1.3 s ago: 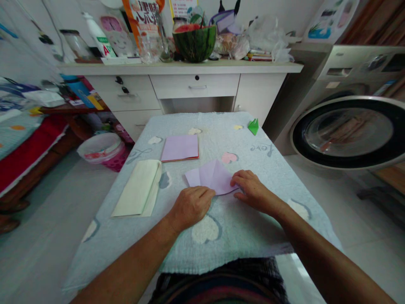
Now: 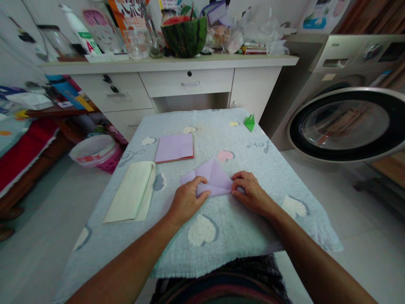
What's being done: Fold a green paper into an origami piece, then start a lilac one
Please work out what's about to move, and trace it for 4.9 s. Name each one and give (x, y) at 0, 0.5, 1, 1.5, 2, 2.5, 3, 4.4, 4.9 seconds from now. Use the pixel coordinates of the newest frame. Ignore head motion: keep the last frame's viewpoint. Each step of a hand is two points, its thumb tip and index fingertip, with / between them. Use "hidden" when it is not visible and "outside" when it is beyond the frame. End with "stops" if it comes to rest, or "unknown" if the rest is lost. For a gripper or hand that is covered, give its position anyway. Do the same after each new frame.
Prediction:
left hand: (207, 192)/(206, 184) (205, 191)/(206, 179) (205, 190)/(208, 191) (202, 191)/(204, 190) (200, 190)/(202, 191) (197, 189)/(198, 180) (198, 189)/(197, 177) (219, 215)/(221, 192) (220, 216)/(223, 191)

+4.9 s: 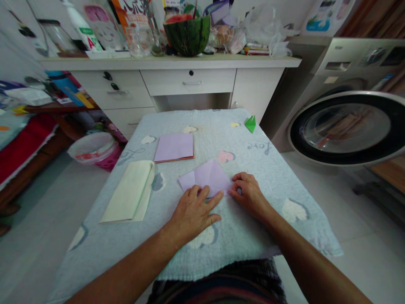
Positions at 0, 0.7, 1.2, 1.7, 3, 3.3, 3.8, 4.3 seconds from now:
right hand: (231, 191)/(233, 193) (231, 190)/(233, 193) (239, 188)/(235, 190) (237, 193)/(235, 193) (241, 195)/(237, 192) stops

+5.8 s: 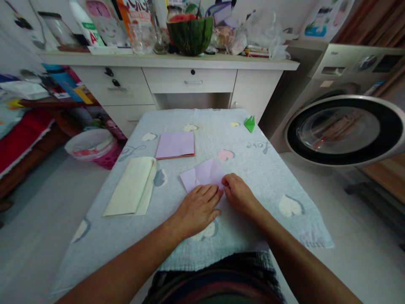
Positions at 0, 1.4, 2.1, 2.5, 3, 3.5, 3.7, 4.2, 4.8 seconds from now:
creased lilac origami paper: (205, 175) (204, 178) (208, 179) (209, 178) (212, 177) (214, 182) (212, 177) (217, 181) (215, 182)
left hand: (221, 212)/(223, 192) (204, 218)/(200, 200) (199, 216)/(193, 205) (195, 210)/(194, 200) (206, 193)/(213, 191) (191, 187)/(199, 192) (187, 179)/(195, 182) (204, 218)/(213, 193) (211, 204)/(202, 193)
right hand: (228, 187)/(222, 186) (205, 191)/(220, 183) (230, 187)/(240, 177) (241, 183)/(243, 178) (231, 171)/(222, 167) (228, 174)/(221, 165) (233, 173)/(226, 173) (239, 194)/(228, 191) (236, 198)/(232, 197)

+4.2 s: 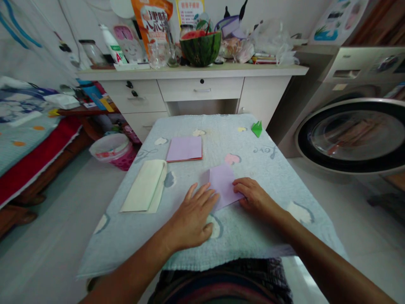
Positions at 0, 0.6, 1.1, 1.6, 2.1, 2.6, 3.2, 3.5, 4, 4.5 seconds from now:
left hand: (209, 220)/(219, 196) (216, 207)/(208, 195) (219, 209)/(224, 203) (218, 196)/(220, 199) (218, 191)/(218, 192) (217, 189)/(215, 188) (212, 186)/(209, 190) (213, 186)/(208, 189) (211, 184)/(207, 188) (210, 183)/(206, 187)
right hand: (244, 199)/(234, 195) (241, 203)/(237, 200) (240, 201)/(237, 201) (243, 201)/(242, 202) stops

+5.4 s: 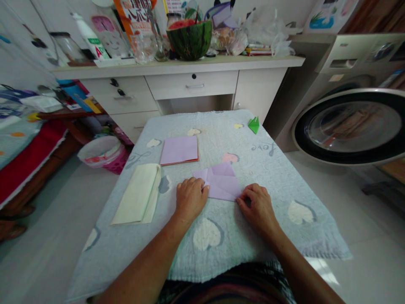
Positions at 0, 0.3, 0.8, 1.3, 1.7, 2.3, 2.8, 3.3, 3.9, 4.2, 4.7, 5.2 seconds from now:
left hand: (207, 187)/(203, 190) (207, 186)/(203, 190) (206, 187)/(200, 182) (210, 187)/(211, 186) (210, 189)/(213, 190) (212, 199)/(217, 193) (225, 215)/(223, 193) (227, 216)/(224, 195) (230, 224)/(230, 197) stops
right hand: (239, 199)/(241, 202) (239, 198)/(241, 202) (240, 198)/(241, 202) (239, 198)/(241, 202) (240, 198)/(241, 202) (239, 198)/(241, 201) (240, 198)/(241, 201) (240, 198)/(241, 198) (248, 202)/(243, 192) (257, 200)/(250, 188) (240, 198)/(242, 183) (239, 195)/(234, 185)

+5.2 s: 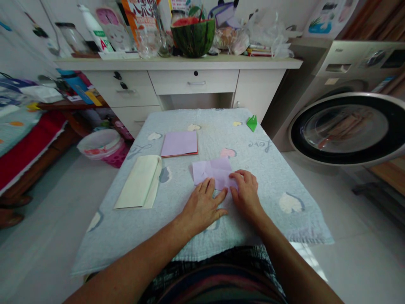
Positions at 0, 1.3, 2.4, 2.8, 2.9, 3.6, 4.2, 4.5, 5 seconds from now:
creased lilac origami paper: (215, 173) (213, 173) (214, 174) (216, 175) (216, 174) (218, 173) (211, 171) (210, 170) (205, 173)
left hand: (226, 212)/(227, 188) (218, 211)/(209, 186) (205, 203)/(202, 192) (204, 202)/(202, 193) (204, 202)/(201, 194) (213, 187)/(218, 189) (195, 186)/(200, 187) (193, 186)/(198, 184) (191, 187)/(194, 179)
right hand: (234, 186)/(230, 177) (230, 194)/(219, 189) (225, 206)/(220, 192) (247, 208)/(240, 196) (249, 206)/(244, 199) (235, 167)/(225, 157) (235, 172)/(226, 156) (233, 183)/(220, 161) (222, 184)/(216, 181)

